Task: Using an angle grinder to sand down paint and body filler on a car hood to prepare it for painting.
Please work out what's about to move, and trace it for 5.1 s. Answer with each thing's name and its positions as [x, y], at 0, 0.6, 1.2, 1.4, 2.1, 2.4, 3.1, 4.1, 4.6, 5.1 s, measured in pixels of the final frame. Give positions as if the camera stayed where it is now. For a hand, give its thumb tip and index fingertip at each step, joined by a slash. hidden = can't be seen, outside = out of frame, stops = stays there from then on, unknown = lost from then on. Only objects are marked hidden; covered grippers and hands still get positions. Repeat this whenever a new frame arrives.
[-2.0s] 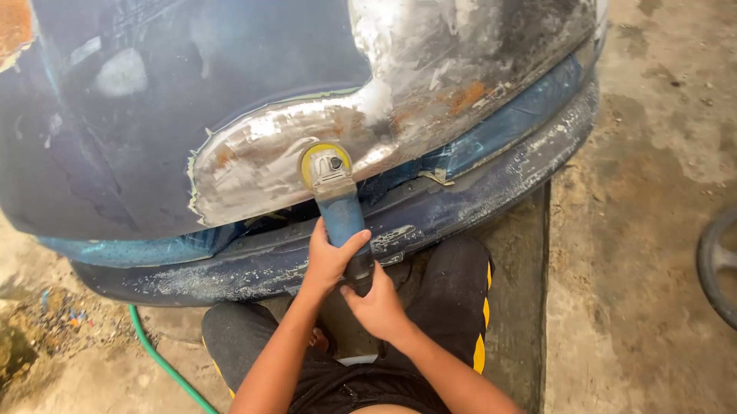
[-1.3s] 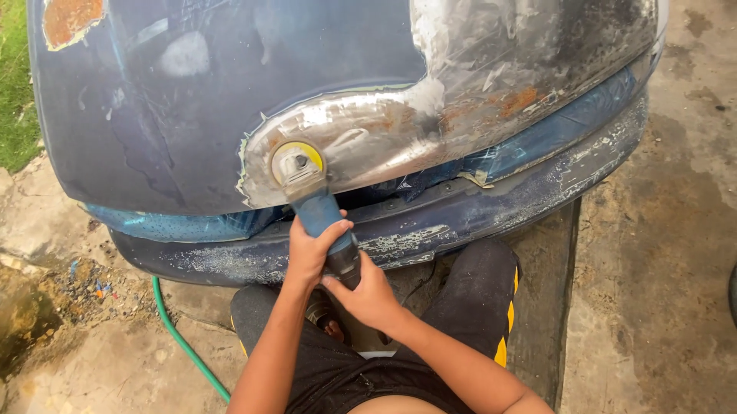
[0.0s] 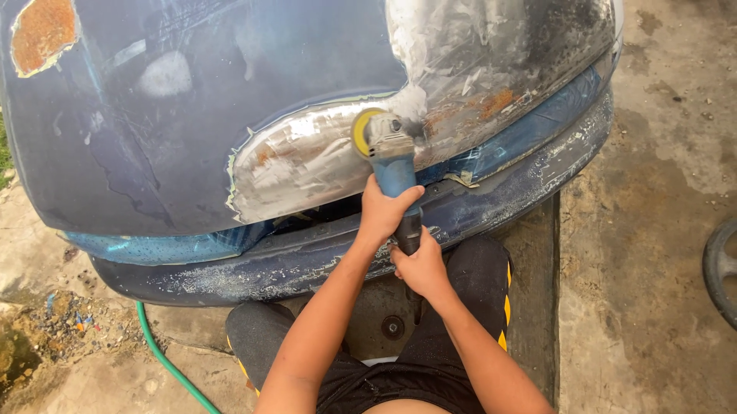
blue angle grinder with yellow disc: [395, 175] [335, 185] [408, 171] [377, 176] [405, 169] [396, 168] [343, 178] [363, 175] [291, 193] [292, 193]
left hand: [427, 188]/[393, 175] [370, 192]/[338, 187] [435, 181]/[400, 170] [404, 187]/[371, 177] [431, 178]/[399, 169] [421, 178]/[390, 168] [371, 182]/[338, 175] [387, 182]/[357, 173] [312, 194]/[292, 189] [316, 192]/[293, 187]
right hand: [393, 249]/[401, 242] [344, 252]/[352, 245] [402, 240]/[410, 232] [370, 246]/[383, 237] [403, 241]/[410, 234] [396, 239]/[403, 231] [356, 245]/[364, 232] [370, 241]/[378, 229] [313, 259]/[320, 245] [312, 259]/[322, 240]

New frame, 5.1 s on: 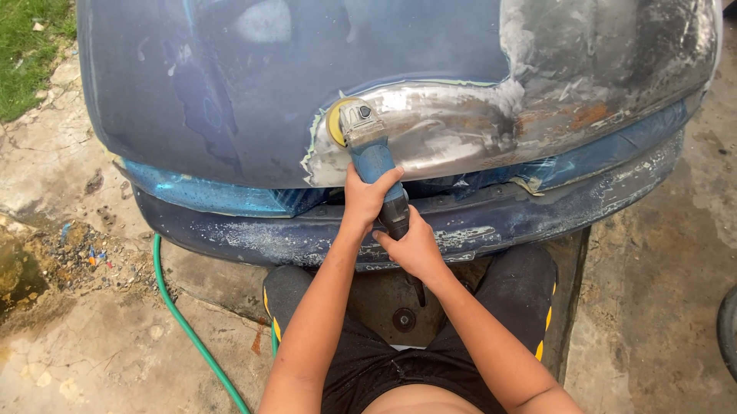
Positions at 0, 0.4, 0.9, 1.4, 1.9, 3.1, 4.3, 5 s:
blue angle grinder with yellow disc: [374, 163] [443, 154] [469, 160] [399, 179] [441, 165] [417, 174] [418, 175] [436, 178]
left hand: [408, 166]/[370, 158] [480, 164]/[433, 152] [494, 172]/[443, 148] [429, 225]/[421, 210] [470, 209]/[458, 196] [447, 220]/[436, 209] [448, 224]/[439, 211] [460, 227]/[449, 214]
right hand: [381, 232]/[390, 216] [435, 237]/[440, 220] [442, 247]/[453, 249] [398, 270]/[408, 260] [424, 258]/[424, 237] [406, 270]/[406, 250] [408, 272]/[407, 249] [416, 273]/[417, 257]

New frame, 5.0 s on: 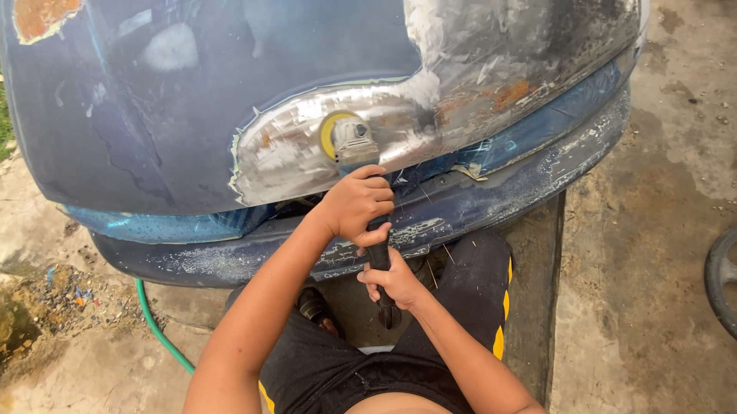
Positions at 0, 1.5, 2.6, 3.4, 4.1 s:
blue angle grinder with yellow disc: [364, 179] [351, 178] [359, 182] [372, 177] [396, 175]
left hand: [391, 227]/[382, 213] [384, 223]/[374, 212] [388, 230]/[381, 218] [401, 225]/[391, 213] [429, 221]/[414, 209]
right hand: [357, 276]/[357, 261] [353, 275]/[352, 257] [353, 279]/[353, 264] [361, 273]/[365, 255] [389, 272]/[388, 252]

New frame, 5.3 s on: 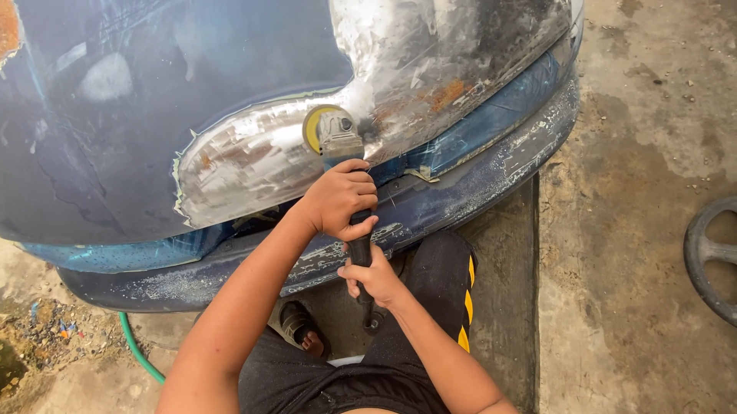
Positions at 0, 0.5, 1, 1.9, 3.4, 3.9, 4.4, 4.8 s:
blue angle grinder with yellow disc: [348, 175] [338, 176] [341, 178] [325, 176] [337, 191] [348, 189] stops
left hand: [378, 221]/[367, 211] [374, 221]/[360, 211] [375, 225]/[359, 217] [358, 222]/[341, 217] [373, 233]/[352, 230] [386, 233]/[364, 229] stops
right hand: [339, 273]/[338, 252] [340, 274]/[339, 254] [333, 280]/[332, 260] [320, 282]/[322, 261] [330, 284]/[335, 268] [343, 285]/[345, 266] [343, 285]/[346, 266] [338, 288]/[339, 271]

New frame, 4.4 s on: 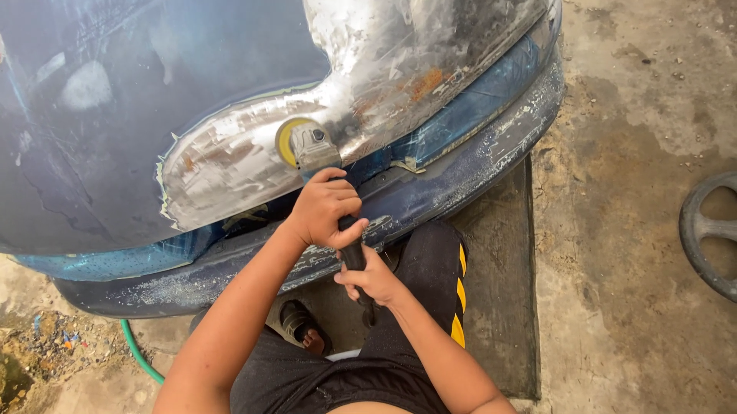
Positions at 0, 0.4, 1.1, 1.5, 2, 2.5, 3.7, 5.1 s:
blue angle grinder with yellow disc: [328, 183] [333, 184] [340, 186] [341, 182] [328, 204] [347, 198] [331, 191] [324, 196]
left hand: [369, 221]/[347, 219] [371, 226]/[348, 222] [384, 225]/[360, 223] [383, 219]/[360, 219] [338, 218]/[310, 213] [373, 212]/[352, 210] [362, 206]/[338, 205] [361, 210]/[336, 208]
right hand: [334, 279]/[336, 260] [329, 282]/[329, 265] [345, 281]/[347, 267] [345, 276]/[349, 260] [333, 286]/[342, 284] [339, 283]/[350, 284] [325, 281]/[335, 279] [321, 283]/[330, 286]

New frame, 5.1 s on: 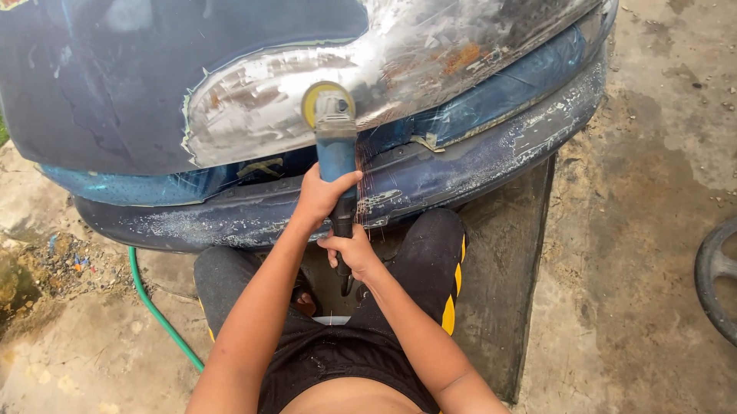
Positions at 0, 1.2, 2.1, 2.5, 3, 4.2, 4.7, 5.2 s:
blue angle grinder with yellow disc: [336, 158] [321, 164] [327, 145] [329, 135] [325, 132] [157, 251] [219, 210] [263, 171]
left hand: [370, 176]/[346, 172] [353, 173]/[331, 172] [361, 156]/[334, 153] [363, 146]/[335, 144] [357, 143]/[334, 138] [180, 238]/[175, 230] [231, 206]/[231, 201] [277, 176]/[279, 167]
right hand: [319, 241]/[327, 246] [321, 247]/[329, 249] [314, 234]/[322, 237] [317, 228]/[326, 230] [321, 218]/[336, 234] [219, 270]/[213, 252] [264, 261]/[281, 252] [282, 247]/[296, 246]

